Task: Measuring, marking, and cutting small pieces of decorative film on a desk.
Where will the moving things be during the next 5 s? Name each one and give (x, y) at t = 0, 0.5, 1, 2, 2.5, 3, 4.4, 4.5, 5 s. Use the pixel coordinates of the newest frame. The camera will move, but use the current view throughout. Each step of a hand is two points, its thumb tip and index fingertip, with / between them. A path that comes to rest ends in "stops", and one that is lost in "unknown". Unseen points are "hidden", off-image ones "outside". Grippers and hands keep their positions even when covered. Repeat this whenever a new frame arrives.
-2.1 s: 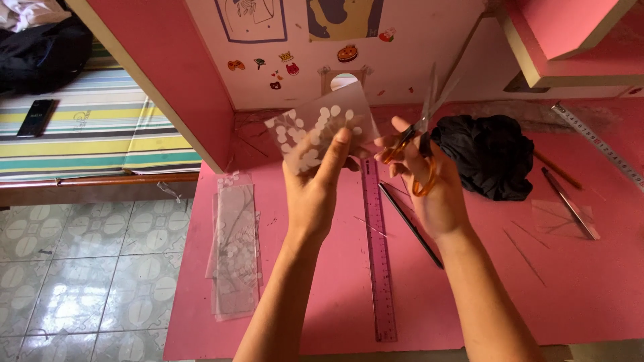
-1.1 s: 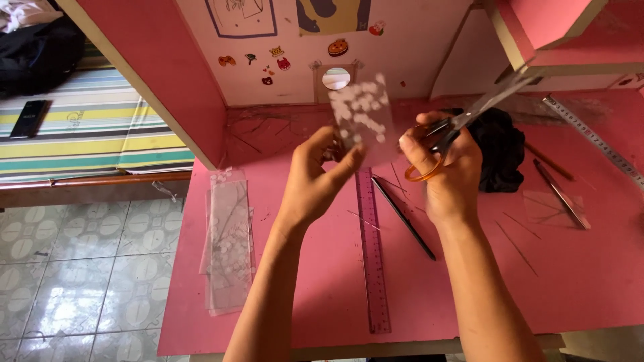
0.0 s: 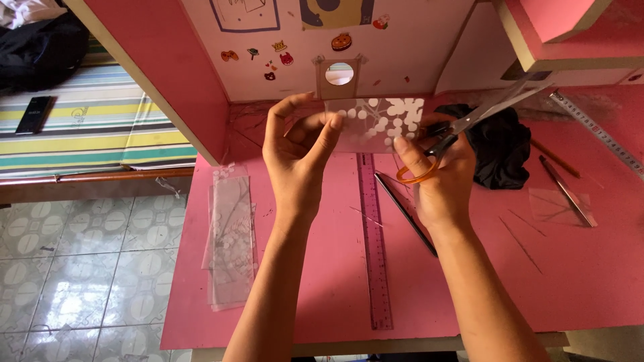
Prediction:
small floral-patterned film piece: (373, 125) (388, 117) (384, 131) (330, 195) (316, 262) (327, 279) (337, 279) stops
orange-handled scissors: (455, 129) (469, 127) (468, 123) (408, 149) (419, 172) (420, 180) stops
translucent purple ruler: (373, 234) (373, 234) (373, 234) (373, 234) (373, 234) (373, 234) (358, 235) (357, 235) (365, 236)
left hand: (342, 119)/(310, 95) (357, 129)/(328, 93) (355, 139)/(335, 99) (296, 190)/(305, 183) (296, 238)/(295, 226) (307, 312)/(316, 285) (323, 306)/(325, 294) (323, 306)/(325, 294) (325, 307)/(332, 296)
right hand: (393, 141)/(419, 126) (406, 134)/(434, 125) (403, 132)/(428, 119) (401, 173)/(410, 142) (442, 192)/(439, 163) (385, 355)/(380, 332) (361, 344)/(359, 340) (360, 345)/(358, 339) (368, 343)/(366, 337)

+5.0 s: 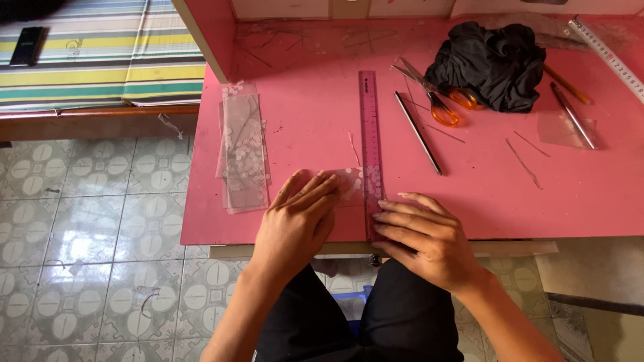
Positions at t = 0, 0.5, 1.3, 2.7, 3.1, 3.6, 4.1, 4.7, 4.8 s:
small floral-patterned film piece: (350, 186) (361, 185) (373, 183) (366, 171) (346, 162) (349, 169) stops
translucent purple ruler: (372, 156) (369, 155) (379, 155) (379, 152) (363, 148) (358, 156) stops
left hand: (336, 205)/(343, 196) (348, 202)/(351, 192) (368, 201)/(368, 184) (364, 200)/(372, 167) (336, 184)/(341, 167) (338, 190)/(347, 172) (344, 191)/(347, 172) (349, 181)/(356, 157) (351, 180)/(356, 157)
right hand: (374, 238)/(374, 231) (376, 238)/(378, 228) (386, 236)/(386, 231) (386, 238)/(388, 220) (364, 240)/(365, 220) (364, 244)/(363, 236) stops

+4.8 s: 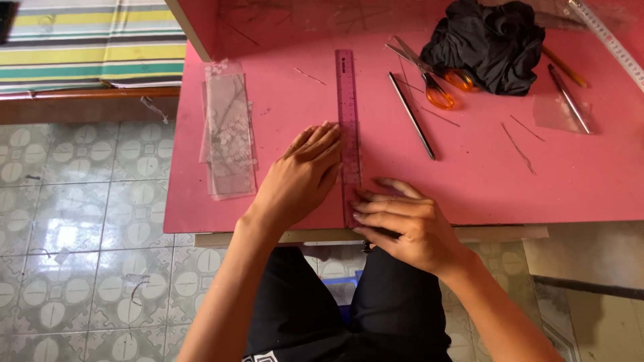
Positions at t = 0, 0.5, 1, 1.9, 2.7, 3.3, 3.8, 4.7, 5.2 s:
black pencil: (412, 116) (412, 116) (412, 116) (412, 116) (412, 116) (409, 114) (355, 152) (369, 209) (372, 221)
right hand: (355, 227)/(352, 220) (356, 225)/(351, 219) (355, 223)/(351, 217) (353, 223)/(355, 216) (354, 224)/(359, 222) (410, 136)/(423, 119) (405, 120)/(397, 112) (353, 228)/(360, 209) (356, 232)/(363, 223)

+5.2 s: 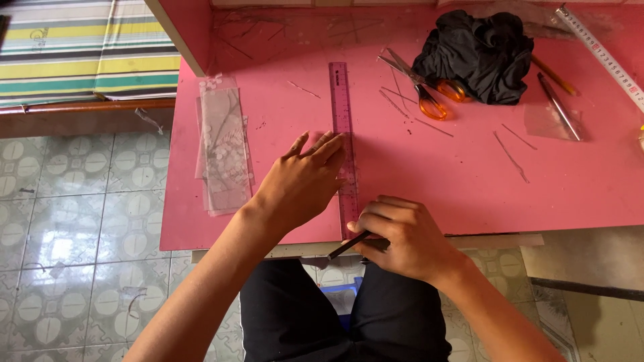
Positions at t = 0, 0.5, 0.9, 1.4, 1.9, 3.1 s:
black pencil: (368, 233) (392, 174) (410, 126) (406, 125) (405, 125) (417, 185)
right hand: (353, 244)/(359, 236) (385, 193)/(383, 204) (361, 117)/(365, 136) (362, 109)/(366, 135) (363, 109)/(365, 134) (364, 173)/(373, 197)

